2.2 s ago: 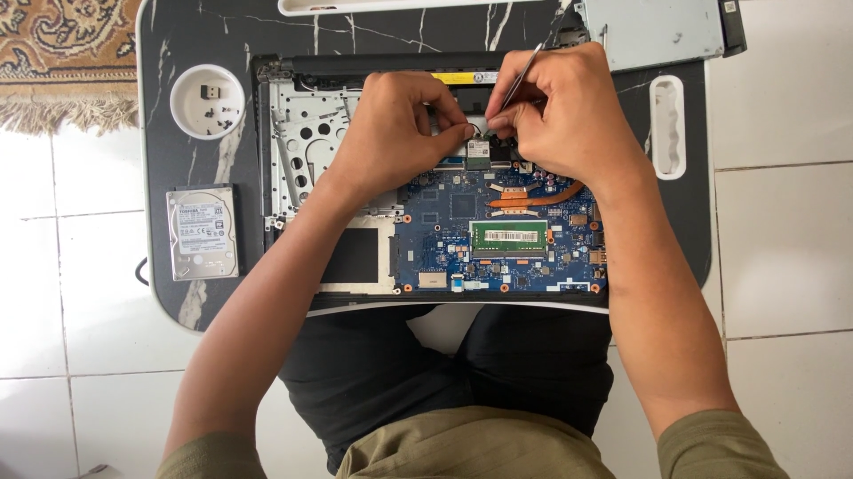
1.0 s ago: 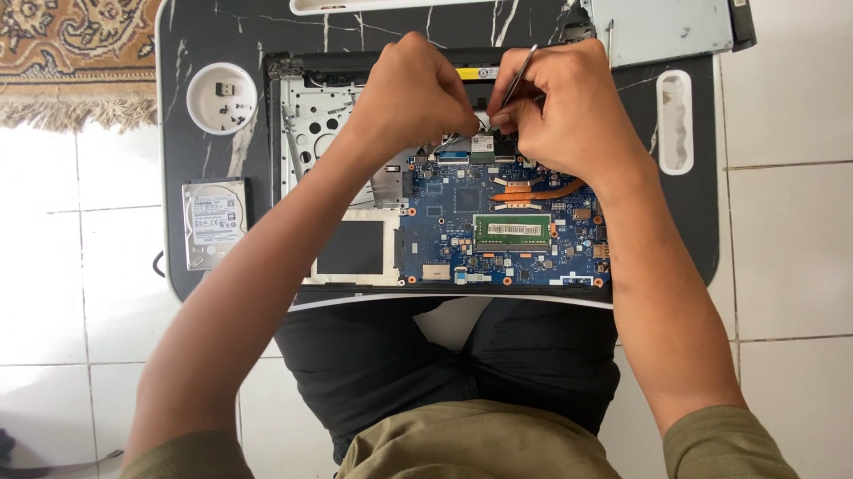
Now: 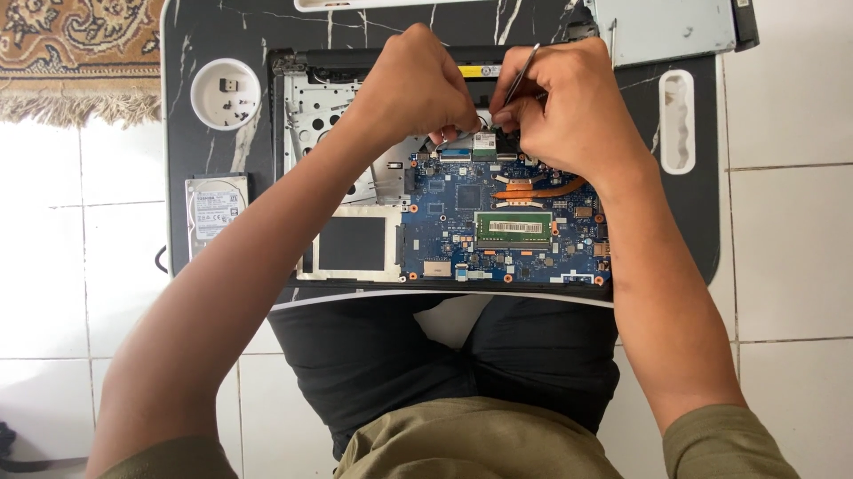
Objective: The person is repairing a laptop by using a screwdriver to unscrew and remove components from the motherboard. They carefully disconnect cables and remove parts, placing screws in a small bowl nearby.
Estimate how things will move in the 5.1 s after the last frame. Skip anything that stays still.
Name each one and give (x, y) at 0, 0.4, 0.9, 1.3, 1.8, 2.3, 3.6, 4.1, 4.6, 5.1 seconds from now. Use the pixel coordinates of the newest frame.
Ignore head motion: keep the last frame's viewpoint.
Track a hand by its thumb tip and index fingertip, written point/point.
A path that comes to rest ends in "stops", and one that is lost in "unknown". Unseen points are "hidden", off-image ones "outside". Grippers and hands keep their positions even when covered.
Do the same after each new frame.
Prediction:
left hand: (467, 127)/(467, 127) (471, 126)/(450, 130) (467, 127)/(454, 128) (472, 132)/(456, 129) (475, 128)/(463, 128) (476, 128)/(467, 128) (473, 129)/(461, 133) stops

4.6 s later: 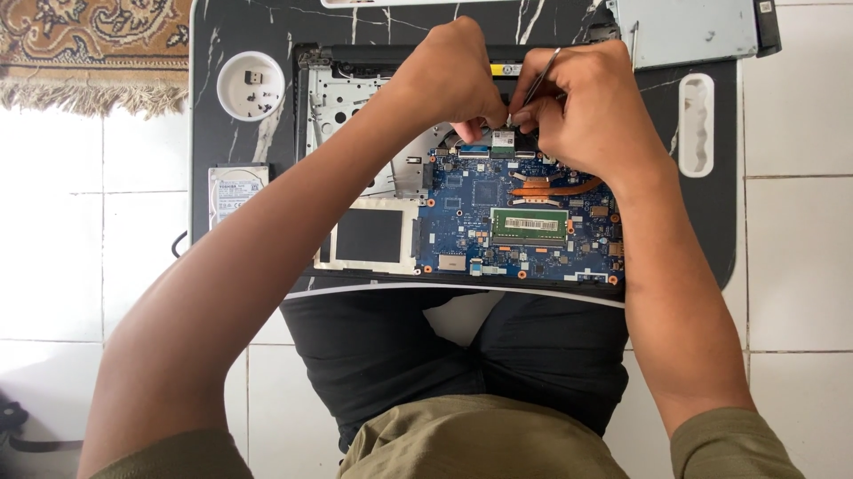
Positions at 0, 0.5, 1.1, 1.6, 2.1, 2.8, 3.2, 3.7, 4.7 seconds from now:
metal tweezers: (537, 82) (537, 82) (548, 77) (556, 70) (576, 52) (541, 103) (591, 55) (601, 49) (608, 59)
thin antenna cable: (508, 121) (509, 122) (512, 120) (513, 119) (510, 120) (513, 108) (523, 115) (527, 121) (529, 123)
left hand: (490, 127)/(476, 126) (490, 128)/(476, 129) (494, 125)/(486, 131) (499, 115)/(493, 124) (499, 105)/(505, 113) (500, 110)/(518, 111) (510, 110)/(533, 103) (506, 118)/(530, 109) (498, 118)/(527, 113)
right hand: (547, 94)/(519, 112) (546, 96)/(522, 117) (541, 97)/(526, 112) (531, 95)/(529, 108) (536, 94)/(543, 86) (525, 141)/(553, 152) (563, 98)/(556, 97) (563, 95)/(561, 91) (563, 102)/(563, 101)

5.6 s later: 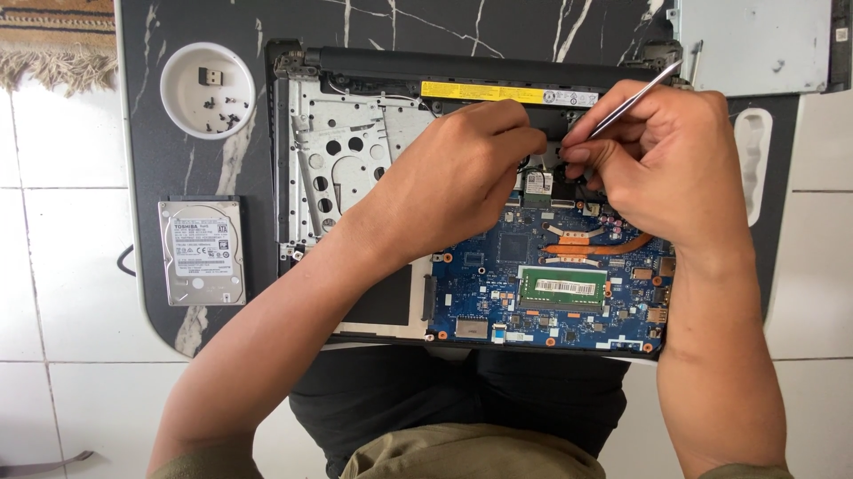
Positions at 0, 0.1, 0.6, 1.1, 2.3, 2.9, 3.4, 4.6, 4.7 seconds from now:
left hand: (499, 158)/(526, 159) (507, 154)/(531, 155) (509, 154)/(534, 155) (512, 155)/(529, 159) (516, 155)/(535, 159) (538, 174)/(518, 181) (530, 152)/(525, 157) (494, 168)/(514, 171) (496, 170)/(514, 172)
right hand: (585, 139)/(571, 152) (587, 140)/(573, 150) (584, 139)/(571, 153) (590, 139)/(571, 152) (584, 139)/(569, 152) (593, 144)/(567, 159) (595, 142)/(570, 163) (604, 145)/(568, 161) (604, 145)/(568, 161)

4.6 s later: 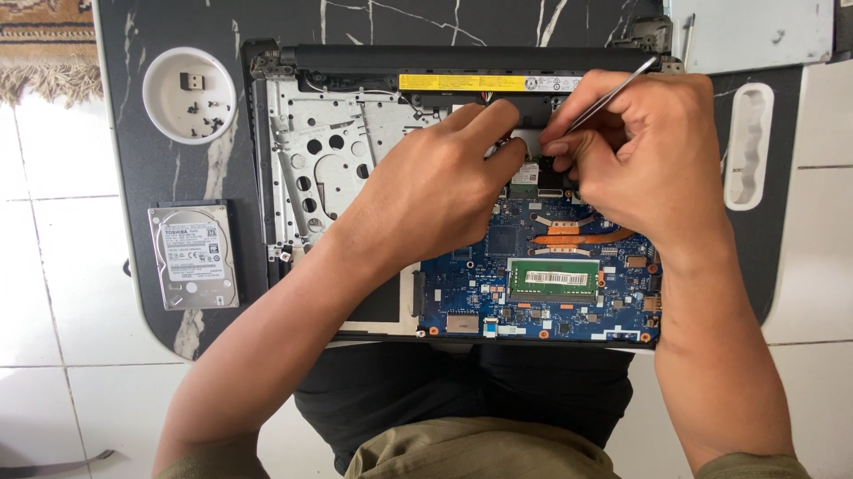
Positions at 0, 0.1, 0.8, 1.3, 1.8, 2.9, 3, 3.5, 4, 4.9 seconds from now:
left hand: (475, 160)/(495, 162) (478, 161)/(495, 164) (483, 156)/(489, 169) (484, 156)/(469, 191) (514, 176)/(502, 174) (514, 173)/(494, 213) (526, 180)/(501, 212) (532, 174)/(534, 156) (506, 188)/(491, 177) (497, 214)/(483, 165)
right hand: (585, 131)/(549, 150) (585, 131)/(549, 150) (584, 131)/(552, 149) (578, 126)/(557, 152) (588, 132)/(556, 159) (569, 131)/(549, 157) (562, 129)/(552, 157) (590, 131)/(549, 139) (579, 132)/(550, 153) (566, 128)/(544, 151)

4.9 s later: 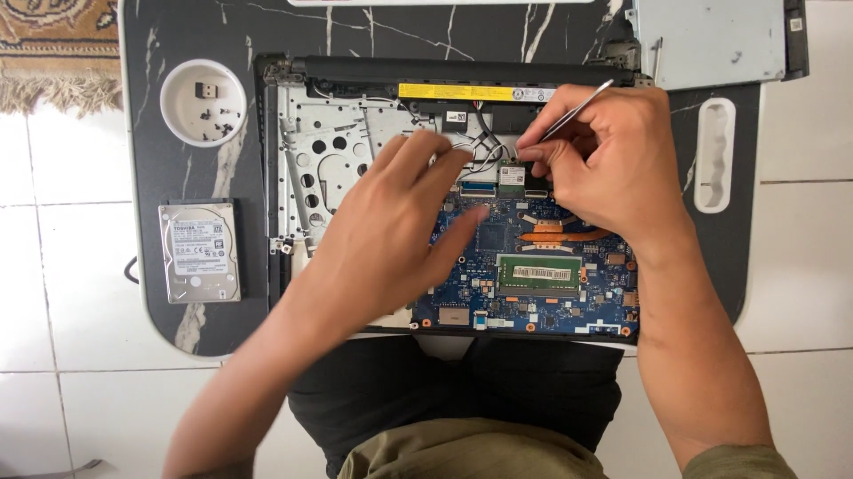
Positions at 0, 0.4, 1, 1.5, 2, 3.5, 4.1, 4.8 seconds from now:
metal tweezers: (569, 114) (572, 117) (581, 106) (598, 97) (598, 99) (587, 108) (586, 103) (571, 111)
thin antenna cable: (498, 156) (499, 154) (500, 152) (517, 149) (510, 150) stops
left hand: (483, 208)/(470, 165) (487, 134)/(488, 150) (495, 159)/(492, 138) (492, 166)/(496, 173) (492, 171)/(509, 152) (456, 195)/(492, 188) (474, 183)/(504, 170) (502, 174)/(498, 192)
right hand: (546, 134)/(526, 154) (554, 142)/(528, 158) (545, 135)/(533, 147) (549, 126)/(547, 138) (550, 123)/(547, 135) (536, 125)/(538, 141) (535, 122)/(537, 138) (523, 131)/(528, 143)

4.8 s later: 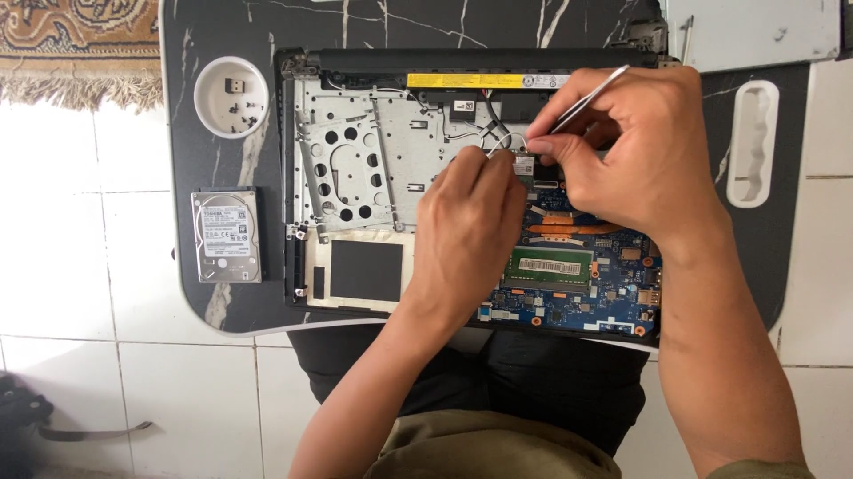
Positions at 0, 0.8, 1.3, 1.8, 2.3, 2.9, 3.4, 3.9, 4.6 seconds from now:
metal tweezers: (580, 105) (568, 107) (561, 109) (562, 111) (566, 99) (566, 105) (564, 113) (565, 105) (558, 118)
left hand: (509, 171)/(504, 190) (500, 166)/(506, 176) (496, 165)/(499, 180) (500, 162)/(499, 176) (494, 167)/(504, 170) (490, 168)/(503, 178) (488, 184)/(509, 164) (491, 179)/(508, 162) (480, 190)/(508, 160)
right hand: (530, 127)/(534, 139) (517, 123)/(529, 147) (528, 124)/(526, 148) (530, 123)/(523, 145) (535, 115)/(528, 136) (544, 117)/(528, 143) (561, 123)/(525, 143) (548, 111)/(530, 142) (557, 120)/(525, 144)

